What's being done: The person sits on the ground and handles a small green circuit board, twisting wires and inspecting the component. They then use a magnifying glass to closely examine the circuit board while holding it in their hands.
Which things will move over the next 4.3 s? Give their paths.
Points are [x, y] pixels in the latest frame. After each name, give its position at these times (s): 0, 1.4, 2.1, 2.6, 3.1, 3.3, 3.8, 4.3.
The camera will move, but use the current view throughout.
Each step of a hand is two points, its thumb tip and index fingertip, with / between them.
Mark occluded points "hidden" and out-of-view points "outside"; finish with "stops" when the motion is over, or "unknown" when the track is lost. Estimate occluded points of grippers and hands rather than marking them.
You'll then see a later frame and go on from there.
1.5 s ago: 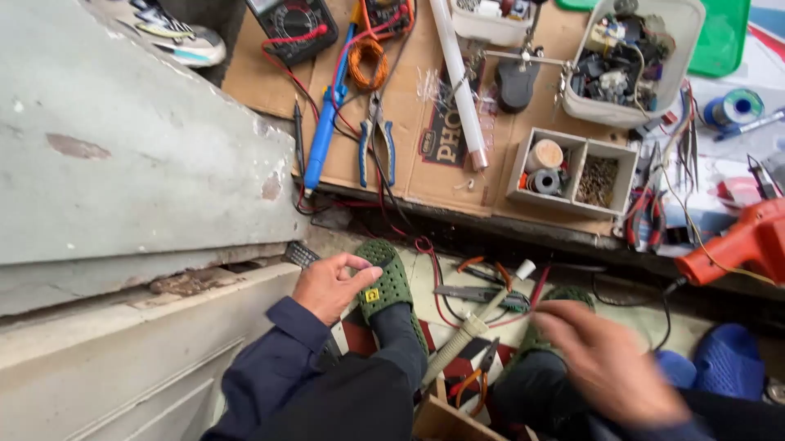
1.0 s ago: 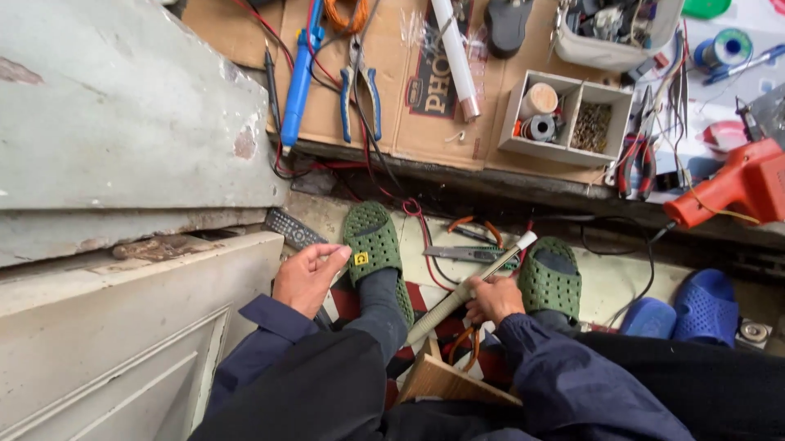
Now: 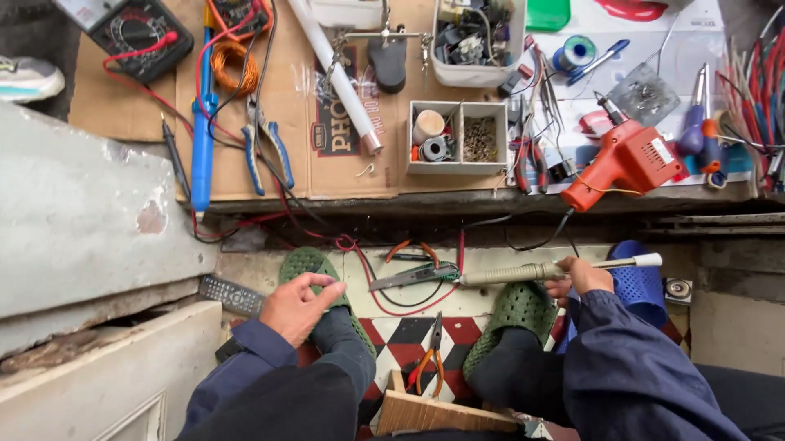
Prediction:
beige rod-shaped tool with white tip: [554, 269] [546, 249] stops
small orange-handled cutters: [412, 251] [414, 245] [412, 324] [428, 325] stops
left hand: [339, 291]/[334, 284] [341, 268]/[338, 272] [259, 237]/[252, 246] [265, 247]/[246, 243] [240, 255]/[254, 269] [155, 262]/[188, 278] [250, 285]/[269, 295] [59, 384]/[57, 365]
right hand: [560, 265]/[555, 280] [436, 253]/[429, 246] [447, 327]/[437, 316] unknown

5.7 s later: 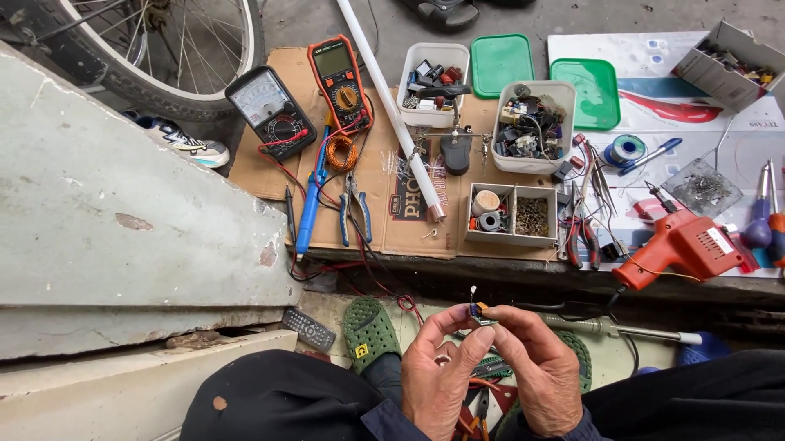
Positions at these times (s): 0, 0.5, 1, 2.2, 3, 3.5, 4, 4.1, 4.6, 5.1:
small green circuit board: [478, 312] [471, 317] [479, 321] [477, 324] [474, 323] [477, 326] stops
small round end cap with white wires: [442, 360] [441, 368] [446, 368] [450, 371] [448, 370] [449, 371] [452, 372] [452, 373] [453, 374] hidden
left hand: [485, 332]/[475, 311] [480, 340]/[462, 312] [479, 345]/[469, 312] [484, 348]/[470, 318] [480, 347]/[467, 318] [481, 348]/[470, 318] [483, 350]/[470, 321] [486, 350]/[472, 322] [494, 351]/[475, 325] [471, 342]/[474, 318]
right hand: [495, 332]/[488, 312] [513, 320]/[495, 311] [503, 321]/[493, 319] [500, 327]/[501, 305] [507, 323]/[501, 307] [495, 330]/[492, 313] [499, 326]/[490, 313] [500, 326]/[490, 314] stops

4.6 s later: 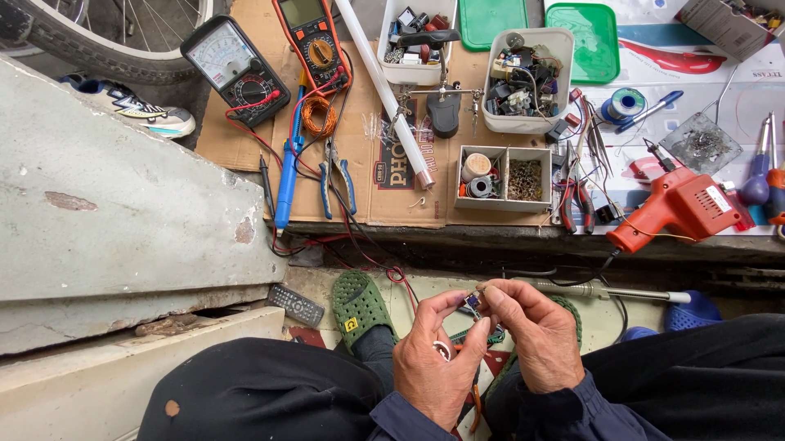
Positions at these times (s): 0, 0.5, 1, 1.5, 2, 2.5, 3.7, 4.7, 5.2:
small green circuit board: [472, 301] [468, 304] [467, 304] [464, 302] [465, 302] [459, 297] [451, 294] stops
small round end cap with white wires: [442, 350] hidden hidden hidden hidden hidden [419, 345] [416, 344] hidden
left hand: [484, 325]/[464, 299] [460, 317]/[463, 291] [458, 314]/[465, 302] [451, 309]/[457, 300] [448, 305]/[454, 299] [446, 308]/[450, 296] [450, 313]/[440, 291] [448, 313]/[435, 286] unknown
right hand: [492, 293]/[481, 293] [495, 294]/[485, 294] [494, 294]/[485, 298] [499, 292]/[485, 294] [497, 290]/[484, 290] [498, 293]/[485, 286] [492, 299]/[481, 288] [491, 297]/[479, 284] [472, 293]/[471, 287]

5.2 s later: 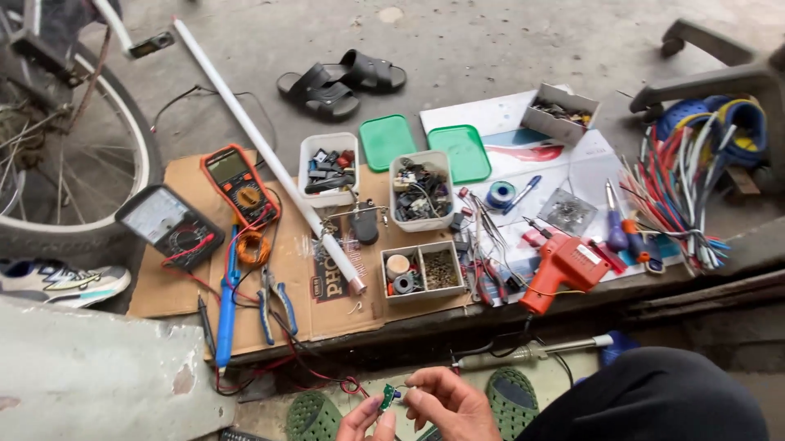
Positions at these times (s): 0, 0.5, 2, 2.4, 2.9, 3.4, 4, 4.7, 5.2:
small green circuit board: [389, 397] [423, 388] [387, 337] [396, 341] [399, 343] [407, 340] [415, 341] [418, 342] [404, 343]
small round end cap with white wires: hidden hidden [347, 359] [361, 359] [357, 336] [355, 326] [352, 316] [331, 307] [322, 303]
right hand: [409, 392]/[407, 386] [447, 370]/[440, 377] [408, 328]/[409, 332] [419, 334]/[418, 336] [422, 333]/[420, 337] [432, 331]/[425, 335] [442, 332]/[434, 336] [443, 333]/[435, 338] [428, 338]/[423, 340]

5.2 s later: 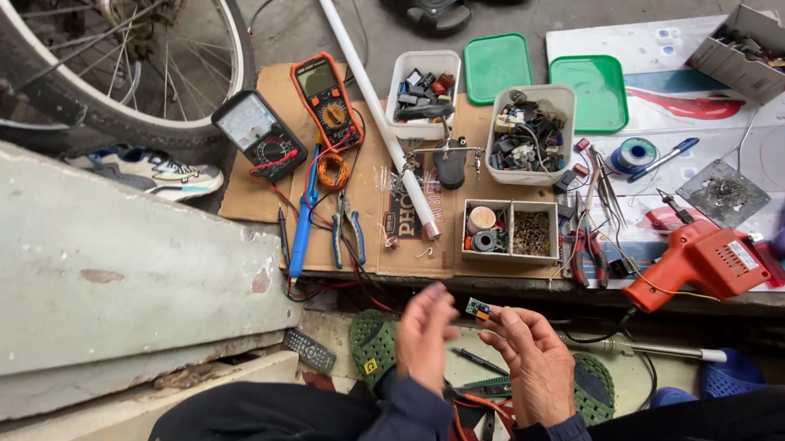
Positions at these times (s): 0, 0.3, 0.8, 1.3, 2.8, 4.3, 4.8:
small green circuit board: [478, 309] [457, 316] [449, 323] [445, 324] [442, 327] [441, 328] [447, 330]
left hand: [445, 299]/[445, 286] [452, 332]/[446, 307] [442, 330]/[446, 317] [437, 327]/[440, 319] [429, 328]/[429, 320] [426, 329]/[430, 324] [431, 330]/[437, 324]
right hand: [508, 312]/[500, 311] [481, 326]/[476, 323] [480, 333]/[469, 331] [484, 329]/[468, 329] [473, 340]/[464, 339] [480, 334]/[467, 324] [461, 341]/[460, 339]

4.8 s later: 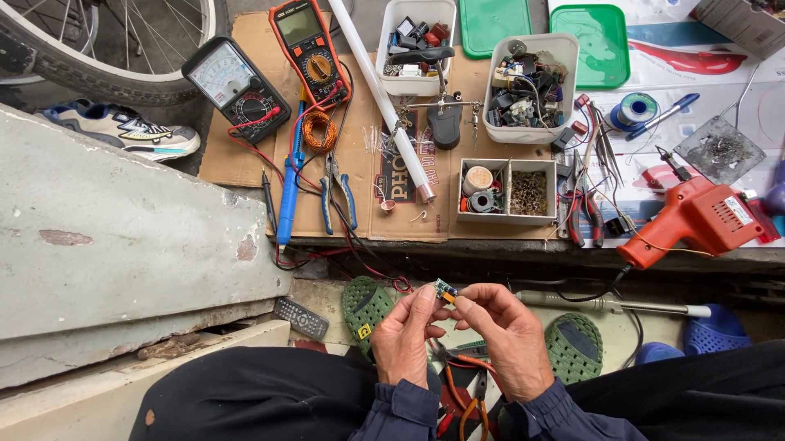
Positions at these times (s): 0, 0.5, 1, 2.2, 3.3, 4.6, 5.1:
small green circuit board: [445, 292] [453, 294] [455, 301] [457, 296] [460, 299] [460, 185] hidden
left hand: [429, 291]/[434, 286] [435, 293]/[446, 289] [448, 299]/[447, 288] [448, 303]/[442, 277] [453, 309]/[451, 285] [446, 199]/[453, 172] [415, 128]/[422, 135]
right hand: [461, 301]/[459, 299] [471, 299]/[467, 297] [467, 309]/[468, 313] [469, 311]/[472, 294] [473, 310]/[462, 308] [492, 194]/[477, 176] [483, 161]/[474, 160]

